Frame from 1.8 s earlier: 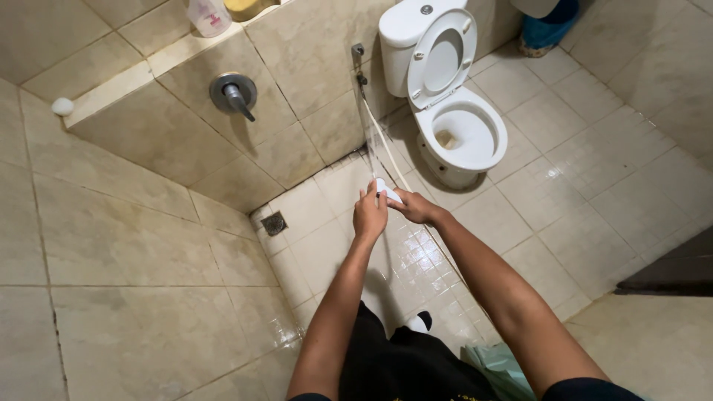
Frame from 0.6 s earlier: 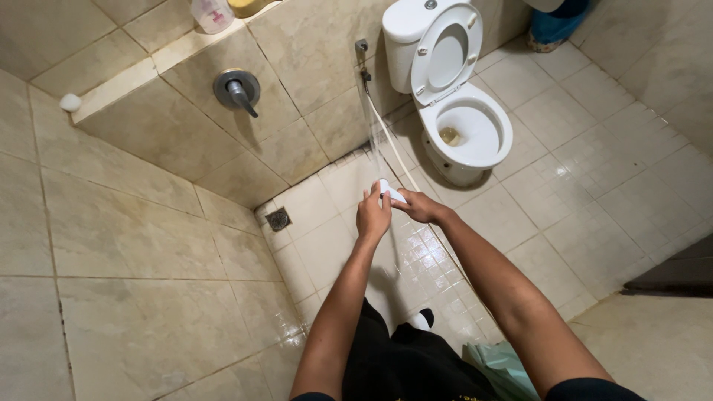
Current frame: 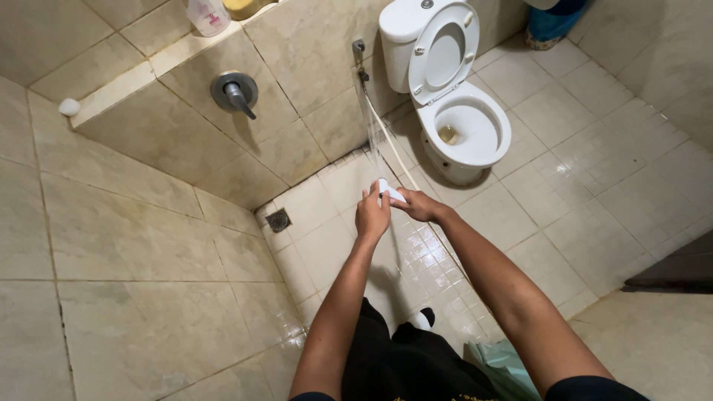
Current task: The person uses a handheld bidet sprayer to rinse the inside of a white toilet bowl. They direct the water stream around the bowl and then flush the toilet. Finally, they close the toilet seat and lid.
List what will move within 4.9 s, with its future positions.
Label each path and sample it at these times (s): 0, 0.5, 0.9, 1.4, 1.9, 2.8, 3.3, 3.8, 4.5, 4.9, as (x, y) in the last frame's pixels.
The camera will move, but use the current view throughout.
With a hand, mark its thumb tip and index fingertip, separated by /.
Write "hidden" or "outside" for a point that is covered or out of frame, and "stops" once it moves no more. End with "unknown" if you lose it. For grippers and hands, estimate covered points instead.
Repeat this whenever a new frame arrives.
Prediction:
white handheld bidet sprayer with hose: (392, 193) (391, 191) (391, 190) (391, 188) (389, 186) (386, 183) (398, 182) (417, 186) (425, 185) (422, 182)
left hand: (387, 193)/(378, 181) (386, 191)/(376, 179) (386, 191)/(377, 178) (386, 189)/(378, 177) (384, 187)/(376, 173) (380, 182)/(372, 168) (393, 182)/(388, 167) (412, 183)/(410, 167) (423, 180)/(424, 164) (422, 179)/(419, 160)
right hand: (389, 202)/(394, 200) (388, 200)/(395, 200) (388, 200)/(395, 200) (387, 197)/(392, 196) (385, 195)/(389, 192) (380, 191)/(385, 189) (393, 191)/(400, 194) (411, 193)/(413, 191) (419, 188)/(419, 189) (414, 185)/(416, 183)

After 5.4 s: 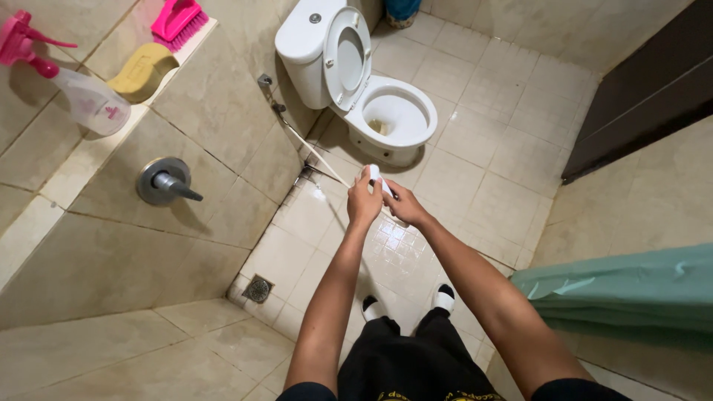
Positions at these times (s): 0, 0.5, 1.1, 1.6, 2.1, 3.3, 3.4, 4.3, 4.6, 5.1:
white handheld bidet sprayer with hose: (382, 184) (383, 186) (384, 190) (402, 191) (418, 189) (403, 191) (402, 191) (412, 187) (417, 181) (425, 164)
left hand: (380, 180)/(369, 164) (379, 179)/(368, 166) (380, 184)/(372, 170) (401, 185)/(393, 169) (417, 181)/(412, 165) (401, 184)/(393, 170) (400, 184)/(391, 169) (411, 180)/(404, 164) (415, 174)/(408, 159) (425, 158)/(414, 143)
right hand: (380, 192)/(376, 179) (380, 190)/(375, 178) (381, 196)/(377, 184) (399, 195)/(397, 184) (415, 192)/(413, 180) (400, 196)/(397, 184) (399, 195)/(396, 184) (408, 190)/(406, 180) (412, 186)/(411, 174) (421, 170)/(418, 158)

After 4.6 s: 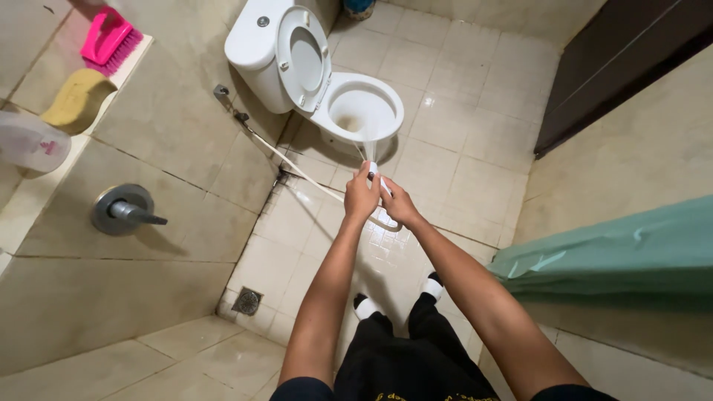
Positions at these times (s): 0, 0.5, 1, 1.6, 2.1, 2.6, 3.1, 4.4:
white handheld bidet sprayer with hose: (381, 180) (388, 163) (386, 152) (386, 153) (387, 151) (384, 148) (391, 147) (376, 153)
left hand: (378, 175)/(369, 160) (386, 157)/(374, 143) (385, 145)/(370, 135) (384, 147)/(369, 138) (385, 145)/(370, 136) (383, 143)/(369, 133) (389, 141)/(380, 131) (374, 149)/(364, 136)
right hand: (377, 186)/(376, 174) (385, 170)/(381, 158) (386, 159)/(379, 150) (385, 160)/(379, 156) (387, 157)/(380, 154) (382, 153)/(379, 149) (389, 152)/(385, 150) (374, 160)/(370, 151)

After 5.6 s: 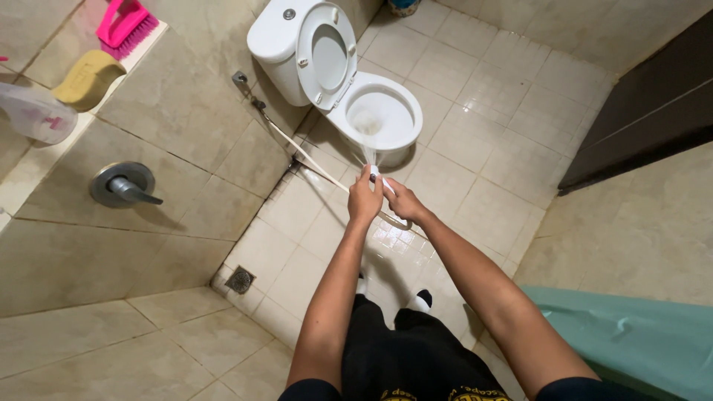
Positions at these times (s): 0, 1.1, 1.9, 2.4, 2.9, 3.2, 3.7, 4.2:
white handheld bidet sprayer with hose: (382, 182) (373, 184) (366, 183) (352, 184) (365, 186) (369, 185) (362, 183) (384, 175)
left hand: (380, 176)/(369, 163) (370, 180)/(362, 166) (363, 180)/(357, 165) (348, 180)/(342, 164) (362, 183)/(357, 168) (367, 183)/(362, 167) (359, 179)/(352, 164) (382, 172)/(374, 157)
right hand: (381, 186)/(377, 180) (370, 189)/(369, 188) (364, 189)/(364, 184) (350, 189)/(348, 182) (362, 191)/(360, 188) (367, 191)/(365, 186) (360, 188)/(358, 179) (382, 180)/(380, 180)

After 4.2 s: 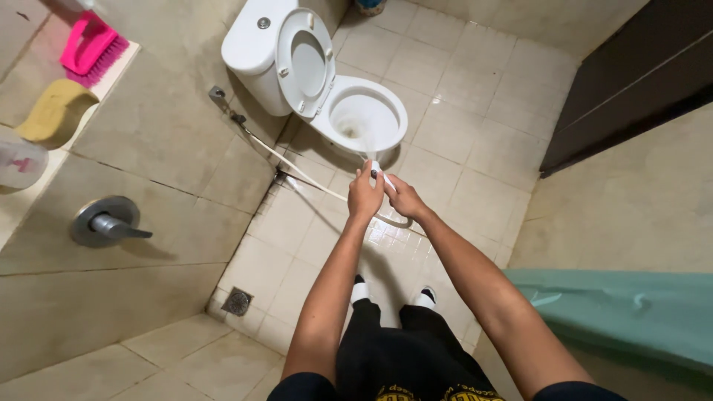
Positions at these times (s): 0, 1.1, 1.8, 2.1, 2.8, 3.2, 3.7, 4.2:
white handheld bidet sprayer with hose: (383, 176) (372, 171) (370, 164) (370, 164) (368, 174) (369, 171) (380, 170) (366, 187)
left hand: (381, 173)/(371, 159) (372, 173)/(356, 158) (370, 168)/(352, 150) (370, 168)/(353, 150) (368, 176)/(350, 160) (369, 175)/(351, 158) (383, 172)/(369, 154) (365, 187)/(353, 171)
right hand: (381, 181)/(378, 181) (374, 181)/(367, 169) (371, 174)/(362, 158) (372, 174)/(363, 159) (369, 184)/(361, 172) (370, 181)/(361, 164) (382, 178)/(376, 166) (365, 194)/(361, 186)

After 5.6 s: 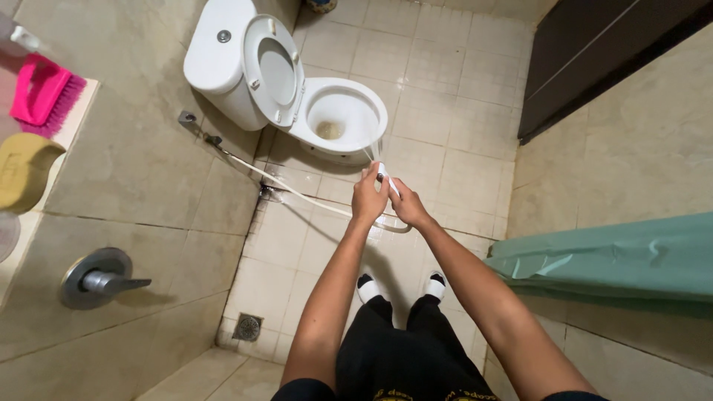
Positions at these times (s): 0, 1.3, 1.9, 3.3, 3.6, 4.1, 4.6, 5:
white handheld bidet sprayer with hose: (388, 179) (395, 168) (408, 152) (427, 120) (448, 107) (465, 88) (471, 83) (473, 82)
left hand: (387, 178)/(380, 161) (395, 166)/(382, 153) (410, 150)/(397, 133) (429, 119)/(425, 97) (449, 105)/(449, 80) (465, 88)/(470, 64) (470, 84)/(478, 62) (474, 80)/(480, 61)
right hand: (387, 187)/(384, 180) (395, 176)/(392, 172) (407, 163)/(404, 148) (423, 132)/(424, 120) (442, 119)/(444, 106) (456, 105)/(456, 91) (460, 98)/(457, 91) (462, 98)/(460, 88)

